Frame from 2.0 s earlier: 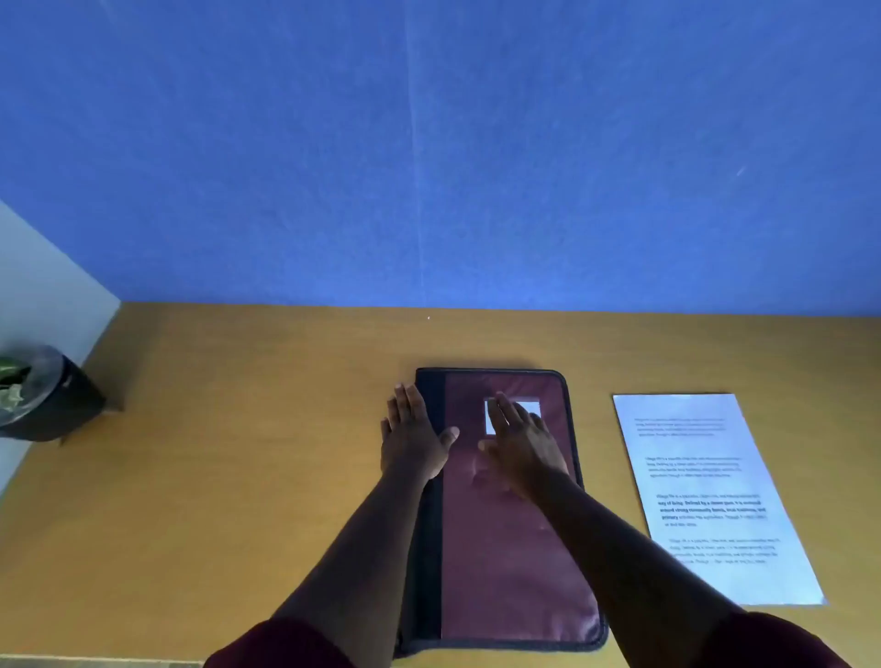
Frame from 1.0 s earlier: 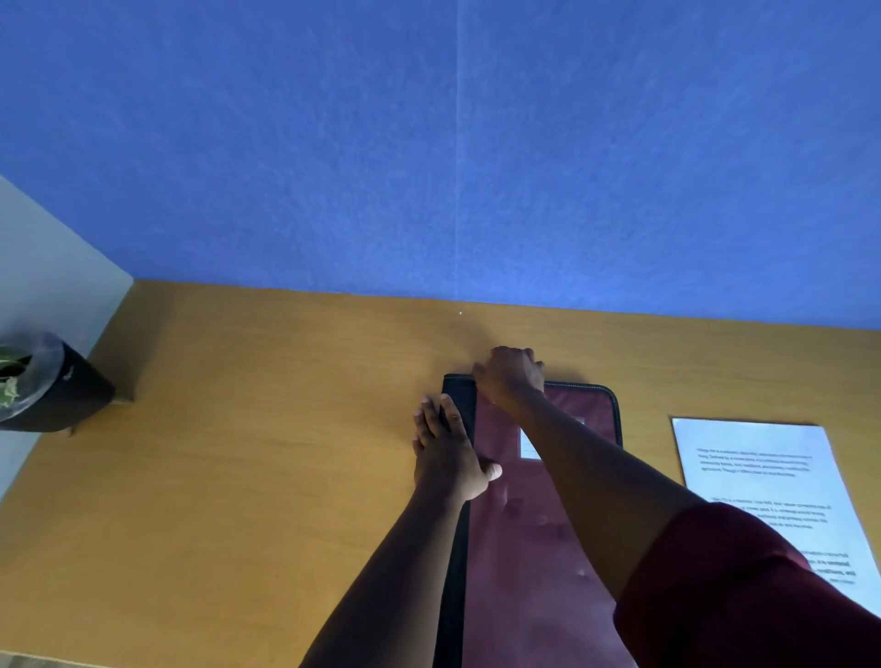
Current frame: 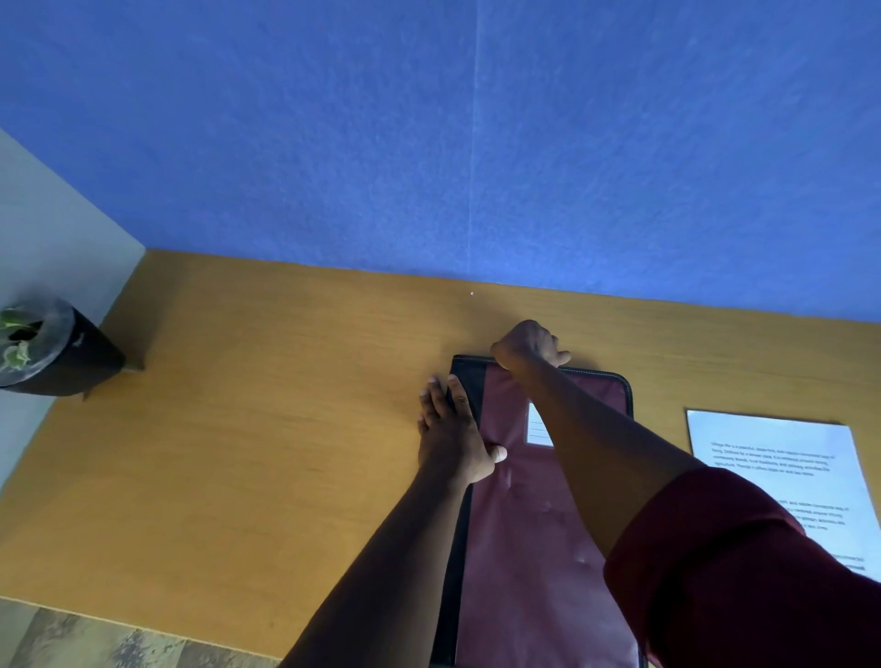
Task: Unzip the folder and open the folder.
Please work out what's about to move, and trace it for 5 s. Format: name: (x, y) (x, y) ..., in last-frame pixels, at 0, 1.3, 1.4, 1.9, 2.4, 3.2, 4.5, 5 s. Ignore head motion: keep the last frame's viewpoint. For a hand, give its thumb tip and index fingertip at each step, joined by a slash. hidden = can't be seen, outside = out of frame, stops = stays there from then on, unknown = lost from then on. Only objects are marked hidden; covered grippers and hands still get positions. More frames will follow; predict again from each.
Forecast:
maroon zip folder with black spine: (540, 507) (530, 510) (528, 511) (527, 508) (532, 509) (533, 513) (537, 528) (535, 529)
left hand: (503, 449)/(445, 376) (504, 450)/(447, 377) (504, 450)/(447, 378) (504, 450)/(447, 377) (501, 449)/(446, 390) (482, 552)/(431, 485) (451, 651)/(416, 567) outside/(412, 588)
right hand: (509, 348)/(517, 343) (640, 398)/(622, 373) (645, 394)/(629, 382) (653, 413)/(645, 412) (659, 464)/(651, 464) (659, 545)/(655, 549) outside outside

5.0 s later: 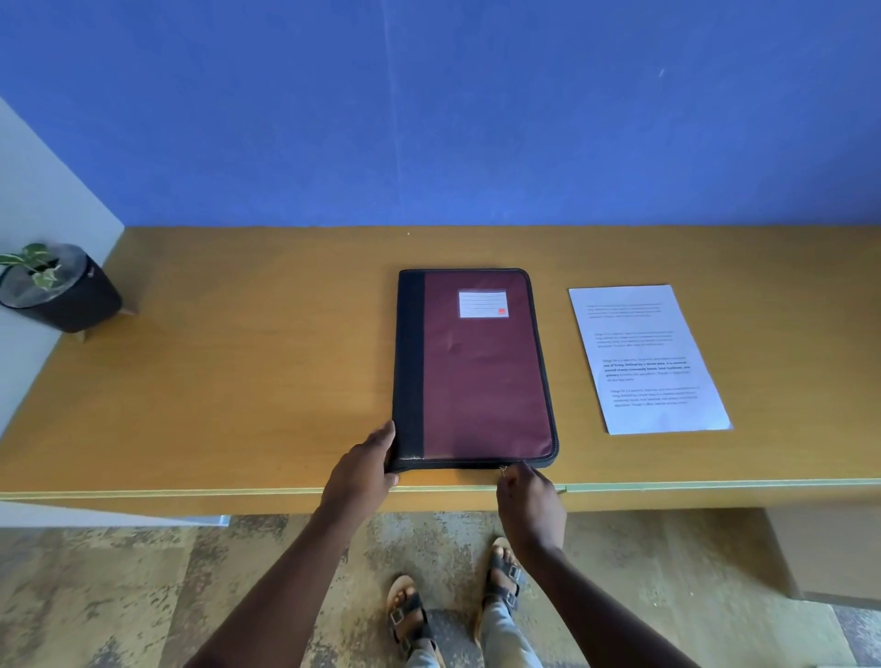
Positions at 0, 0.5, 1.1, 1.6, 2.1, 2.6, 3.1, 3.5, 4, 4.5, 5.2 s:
left hand: (395, 474)/(387, 416) (381, 476)/(386, 421) (361, 476)/(372, 450) (355, 474)/(378, 463) (389, 444)/(395, 424) (464, 408)/(464, 392) (529, 365)/(519, 333) (554, 365)/(524, 317) (553, 369)/(532, 314) (547, 340)/(538, 285) (459, 273)/(471, 211)
right hand: (511, 477)/(507, 490) (472, 479)/(469, 492) (418, 477)/(415, 489) (383, 476)/(380, 492) (419, 453)/(416, 464) (513, 407)/(509, 401) (563, 370)/(553, 359) (566, 368)/(539, 346) (566, 365)/(536, 347) (545, 374)/(534, 358) (519, 403)/(537, 353)

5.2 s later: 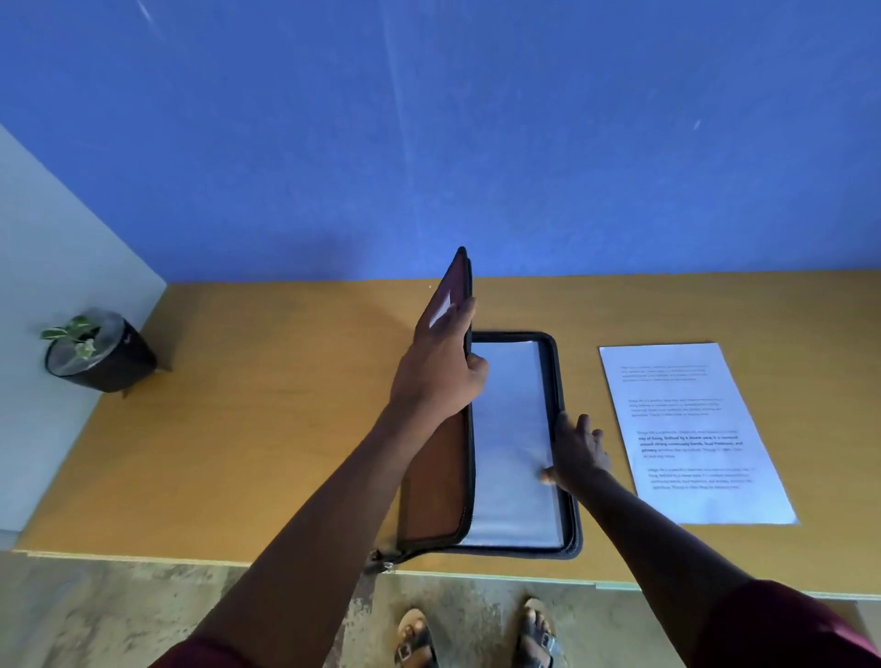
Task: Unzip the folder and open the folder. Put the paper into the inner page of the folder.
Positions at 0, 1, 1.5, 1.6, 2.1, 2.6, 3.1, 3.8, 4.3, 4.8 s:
maroon zip folder with black spine: (475, 438) (401, 440) stops
left hand: (466, 359)/(479, 293) (263, 401)/(255, 356) (286, 418)/(267, 386) (294, 416)/(267, 389) (301, 419)/(269, 394) (308, 416)/(279, 391) (404, 410)/(382, 382) (607, 411)/(585, 372) (647, 410)/(634, 400) (649, 387)/(636, 398)
right hand: (541, 480)/(562, 423) (523, 464)/(561, 426) (524, 466)/(561, 422) (523, 466)/(561, 422) (530, 473)/(560, 423) (533, 469)/(560, 426) (579, 452)/(589, 412) (713, 440)/(719, 403) (718, 439)/(746, 415) (718, 440)/(746, 416)

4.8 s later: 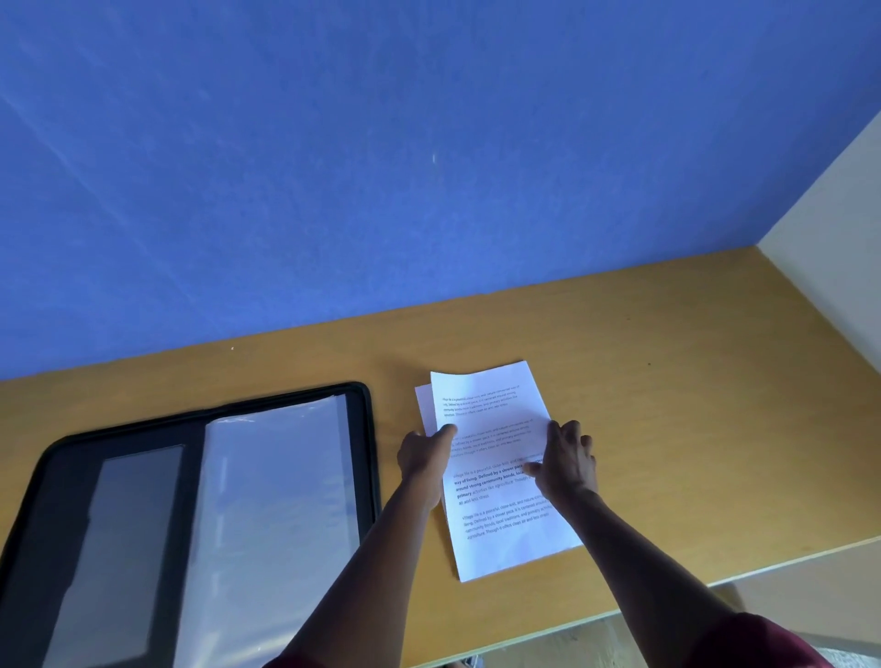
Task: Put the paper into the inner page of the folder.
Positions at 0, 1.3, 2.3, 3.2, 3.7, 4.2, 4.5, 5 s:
stack of white printed paper: (497, 466) (499, 467) (465, 399) (467, 394) (470, 393) (419, 422) (372, 418) (300, 369)
left hand: (450, 429)/(443, 442) (469, 452)/(473, 443) (413, 412)/(414, 398) (409, 422)/(409, 423) (414, 423)/(413, 425) (370, 448)/(380, 435) (322, 447)/(335, 432) (251, 395)/(254, 382)
right hand: (527, 466)/(550, 435) (528, 465)/(551, 433) (504, 420)/(505, 406) (505, 423)/(501, 414) (509, 421)/(506, 416) (463, 431)/(458, 413) (413, 418)/(408, 398) (340, 368)/(338, 354)

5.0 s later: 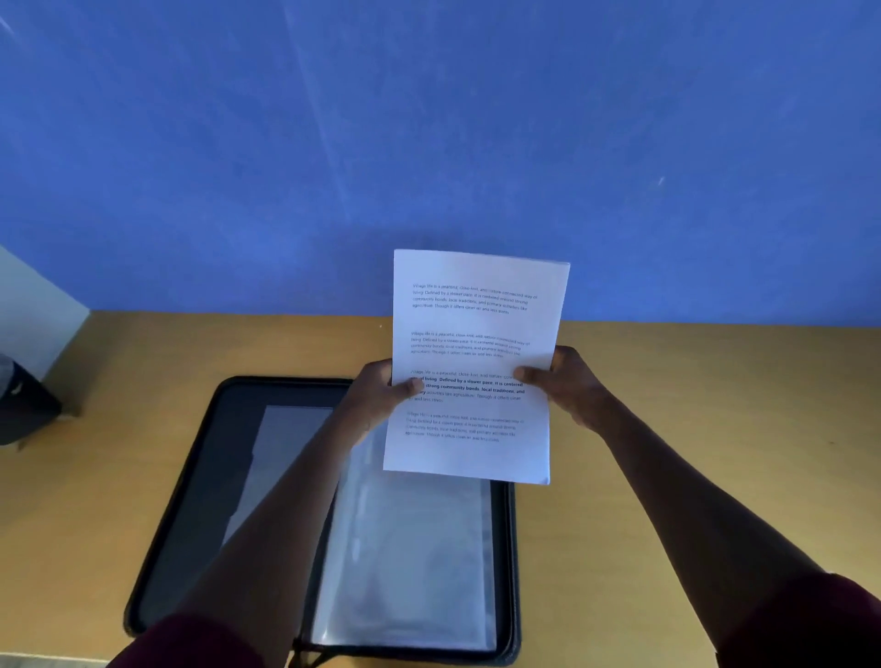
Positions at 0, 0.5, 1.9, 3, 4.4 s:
stack of white printed paper: (472, 368) (452, 286) (421, 281) stops
left hand: (423, 383)/(427, 370) (367, 395)/(376, 383) (406, 410)/(406, 407) (401, 404)/(442, 395) (415, 408)/(445, 404)
right hand: (511, 375)/(510, 361) (485, 306)/(487, 293) (454, 300)/(456, 289) (452, 307)/(453, 298) (454, 309)/(454, 301)

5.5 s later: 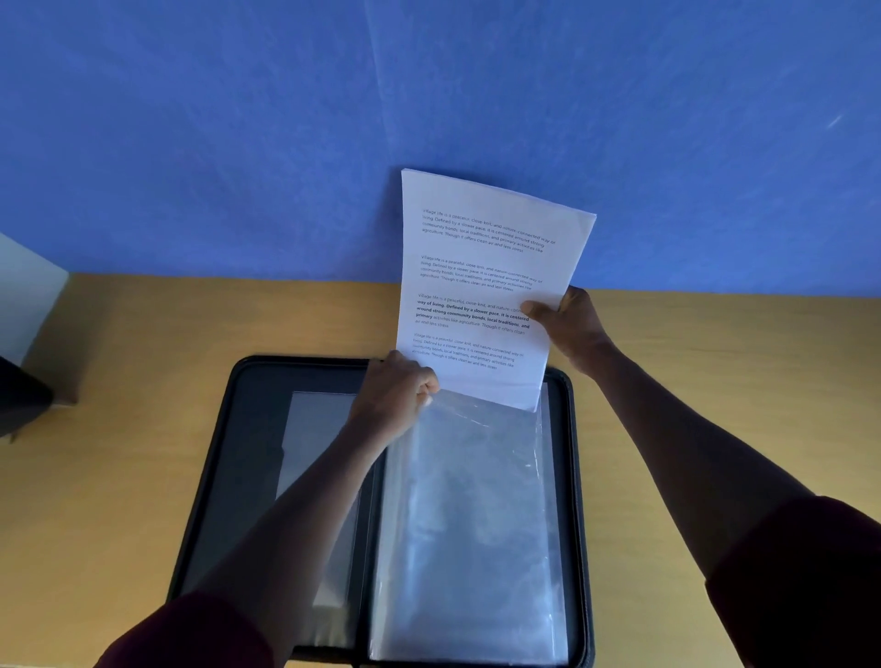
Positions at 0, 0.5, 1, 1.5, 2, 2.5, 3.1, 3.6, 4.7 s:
stack of white printed paper: (480, 291) (481, 286) (484, 286) (472, 296) (467, 320) (467, 329) (470, 348) (469, 359) (470, 405)
left hand: (425, 393)/(431, 392) (400, 387)/(401, 387) (399, 387)/(401, 389) (395, 382)/(398, 386) (413, 401)/(409, 371) (468, 452)/(451, 394) (474, 451)/(453, 392) stops
right hand: (524, 308)/(523, 292) (523, 302)/(522, 288) (522, 304)/(522, 289) (512, 305)/(509, 291) (506, 327)/(506, 312) (516, 324)/(510, 311) (517, 348)/(510, 333) (513, 332)/(509, 317) (518, 356)/(508, 341)

